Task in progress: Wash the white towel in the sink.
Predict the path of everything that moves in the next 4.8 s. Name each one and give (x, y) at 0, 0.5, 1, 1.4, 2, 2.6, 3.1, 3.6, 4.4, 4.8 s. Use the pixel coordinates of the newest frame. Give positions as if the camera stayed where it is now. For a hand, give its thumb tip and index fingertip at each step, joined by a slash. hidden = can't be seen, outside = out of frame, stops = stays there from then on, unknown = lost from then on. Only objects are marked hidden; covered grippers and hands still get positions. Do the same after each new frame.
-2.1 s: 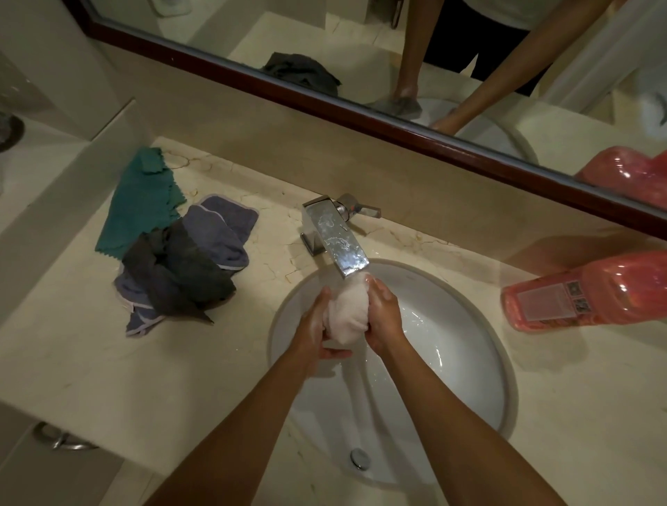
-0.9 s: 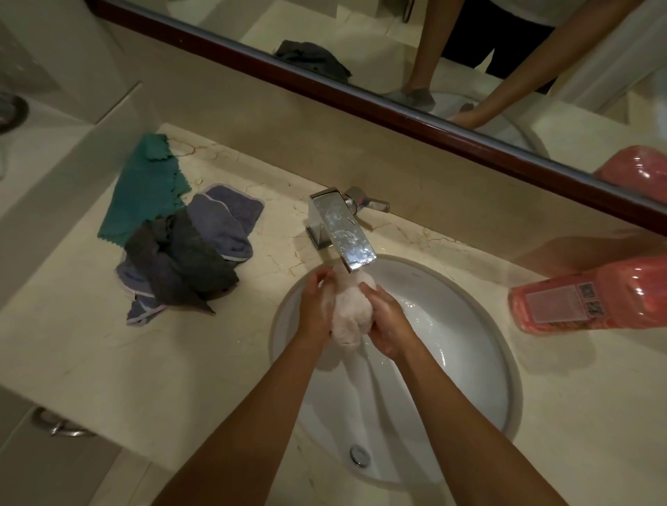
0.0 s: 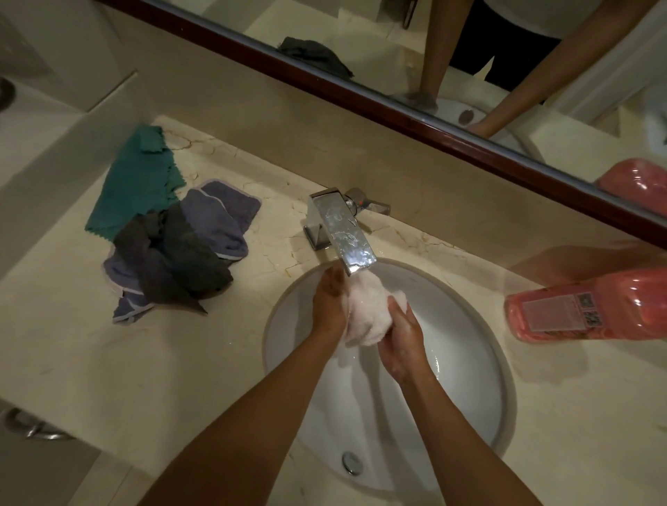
white towel: (367, 308) (363, 305) (346, 297) (328, 295) (349, 307) (348, 316) (339, 318) (351, 310) (341, 323) (346, 315)
left hand: (336, 270)/(351, 279) (328, 260)/(343, 267) (323, 269)/(335, 275) (313, 284)/(317, 283) (338, 292)/(322, 312) (335, 285)/(339, 280) (323, 275)/(329, 278) (331, 280)/(344, 291) (329, 278)/(340, 292) (343, 292)/(347, 298)
right hand: (383, 301)/(377, 294) (374, 291)/(374, 285) (356, 273)/(356, 271) (357, 270)/(347, 277) (366, 282)/(367, 278) (368, 302)/(385, 294) (361, 286)/(343, 286) (377, 279)/(358, 286) (358, 286)/(345, 295) (361, 280)/(337, 289)

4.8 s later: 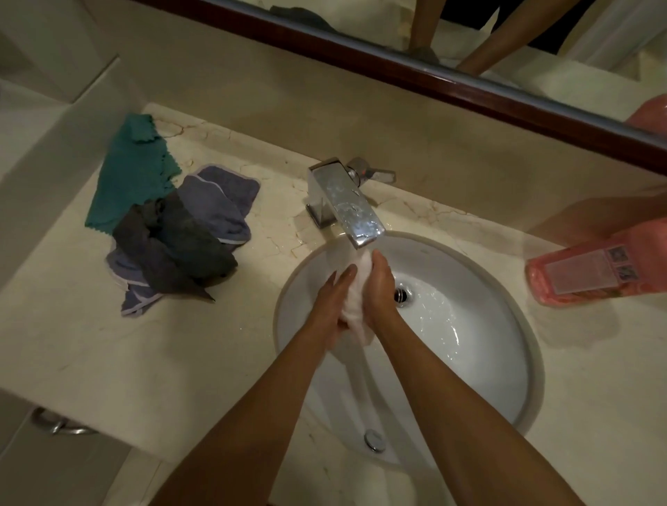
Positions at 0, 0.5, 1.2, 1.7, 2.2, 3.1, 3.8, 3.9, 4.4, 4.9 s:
white towel: (357, 293) (360, 287) (352, 286) (359, 284) (357, 282) (358, 286) (357, 284) (356, 290) (354, 285) (350, 278)
left hand: (352, 270)/(357, 277) (348, 290)/(345, 262) (340, 251)/(348, 255) (331, 248)/(341, 258) (332, 258)/(339, 250) (354, 264)/(340, 261) (337, 255)/(353, 268) (342, 254)/(356, 281) (337, 264)/(344, 278) (336, 256)/(344, 252)
right hand: (370, 256)/(346, 267) (379, 274)/(352, 277) (366, 258)/(359, 275) (370, 258)/(371, 261) (367, 254)/(358, 267) (373, 262)/(364, 255) (363, 259)/(362, 270) (363, 261)/(366, 279) (372, 261)/(359, 260) (361, 257)/(354, 248)

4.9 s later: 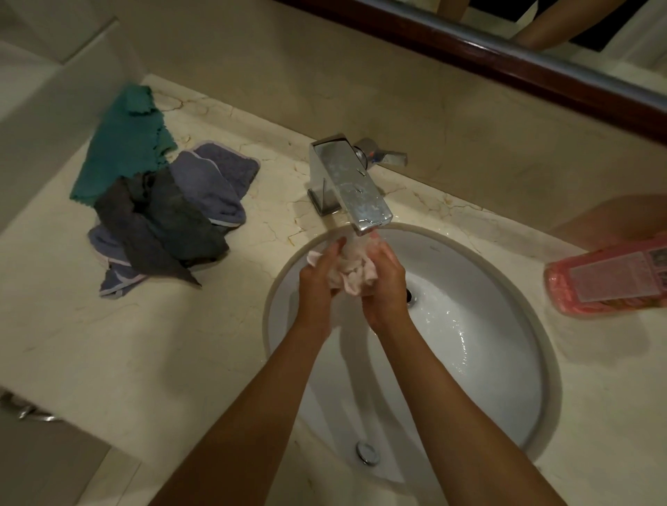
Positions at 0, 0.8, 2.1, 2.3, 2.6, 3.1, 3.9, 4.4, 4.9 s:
white towel: (350, 270) (358, 272) (360, 285) (351, 278) (366, 276) (360, 287) (350, 272) (361, 285) (362, 295)
left hand: (336, 245)/(345, 242) (340, 248)/(352, 270) (330, 241)/(341, 264) (323, 236)/(337, 255) (340, 246)/(343, 266) (331, 254)/(349, 263) (323, 250)/(331, 246) (326, 246)/(360, 261) (347, 251)/(349, 254)
right hand: (364, 248)/(357, 238) (367, 251)/(355, 260) (379, 244)/(351, 260) (366, 255)/(356, 249) (385, 246)/(374, 264) (376, 246)/(356, 262) (372, 257)/(353, 258) (374, 255)/(354, 253) (372, 260)/(359, 269)

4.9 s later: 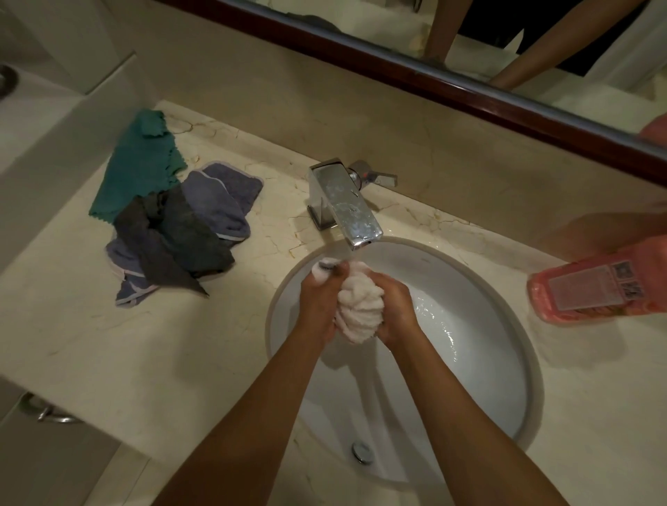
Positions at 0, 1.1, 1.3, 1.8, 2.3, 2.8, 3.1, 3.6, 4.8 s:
white towel: (357, 304) (349, 296) (345, 284) (345, 293) (359, 289) (351, 290) (355, 284) (358, 287) (366, 283)
left hand: (344, 263)/(345, 266) (342, 269)/(343, 270) (324, 259)/(325, 258) (333, 268)/(341, 260) (341, 258)/(352, 270) (338, 257)/(342, 257) (343, 262)/(352, 270) (343, 257)/(352, 280) (363, 277)/(360, 272)
right hand: (367, 271)/(355, 279) (371, 259)/(351, 275) (367, 253)/(348, 258) (361, 268)/(351, 262) (368, 264)/(355, 274) (356, 266)/(358, 252) (362, 266)/(354, 265) (361, 265)/(353, 272) (388, 259)/(379, 271)

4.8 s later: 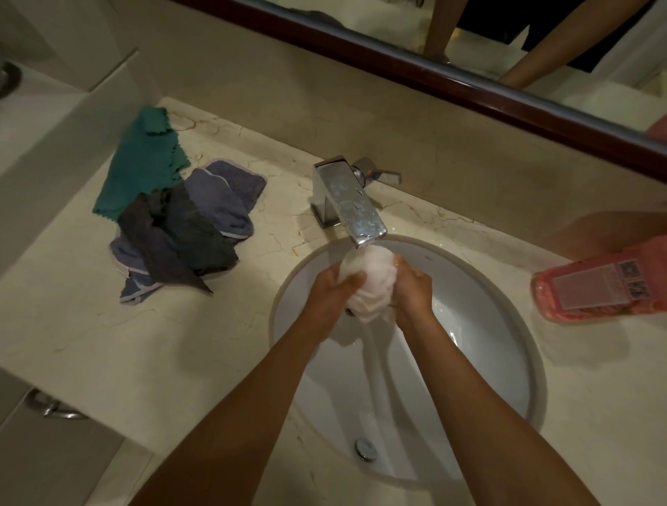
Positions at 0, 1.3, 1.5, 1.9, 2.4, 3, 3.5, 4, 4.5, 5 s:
white towel: (369, 281) (363, 285) (366, 280) (369, 283) (365, 285) (352, 301) (356, 285) (349, 276) (355, 288) (351, 294)
left hand: (367, 275)/(363, 270) (341, 262)/(357, 265) (346, 262)/(367, 262) (354, 261)/(365, 266) (353, 258)/(363, 268) (337, 246)/(358, 261) (342, 254)/(349, 257) (322, 239)/(334, 250) (334, 253)/(351, 261) (344, 257)/(359, 269)
right hand: (392, 256)/(382, 269) (379, 258)/(371, 265) (385, 252)/(376, 255) (392, 260)/(382, 261) (380, 260)/(365, 265) (359, 263)/(344, 264) (370, 270)/(354, 274) (378, 252)/(357, 256) (363, 258)/(354, 256) (368, 250)/(351, 269)

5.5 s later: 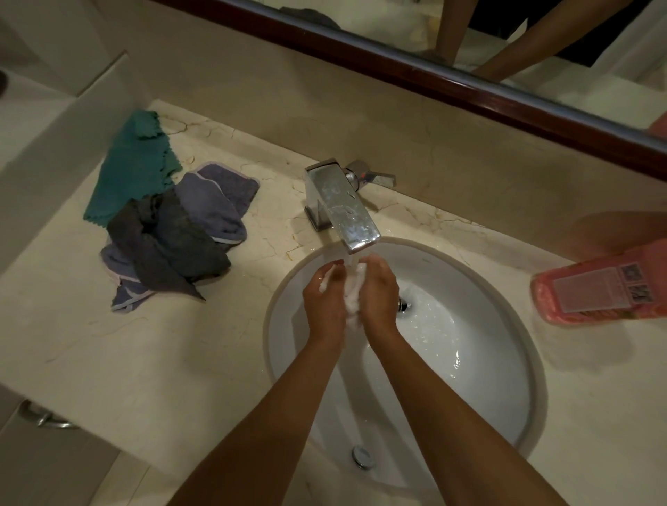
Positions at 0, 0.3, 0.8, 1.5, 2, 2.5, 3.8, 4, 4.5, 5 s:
white towel: (353, 289) (358, 286) (350, 299) (358, 282) (356, 283) (355, 281) (343, 279) (348, 282) (356, 282) (355, 281)
left hand: (339, 270)/(344, 263) (339, 264)/(345, 260) (337, 262)/(356, 282) (343, 259)/(348, 255) (330, 260)/(346, 266) (327, 261)/(346, 271) (316, 259)/(331, 262) (320, 265)/(327, 256) (346, 255)/(356, 263) (327, 250)/(340, 257)
right hand: (369, 260)/(354, 269) (372, 270)/(354, 273) (364, 267)/(354, 270) (370, 254)/(346, 267) (369, 257)/(348, 262) (359, 260)/(352, 267) (354, 257)/(339, 265) (360, 253)/(349, 261) (376, 249)/(357, 274) (372, 264)/(347, 269)

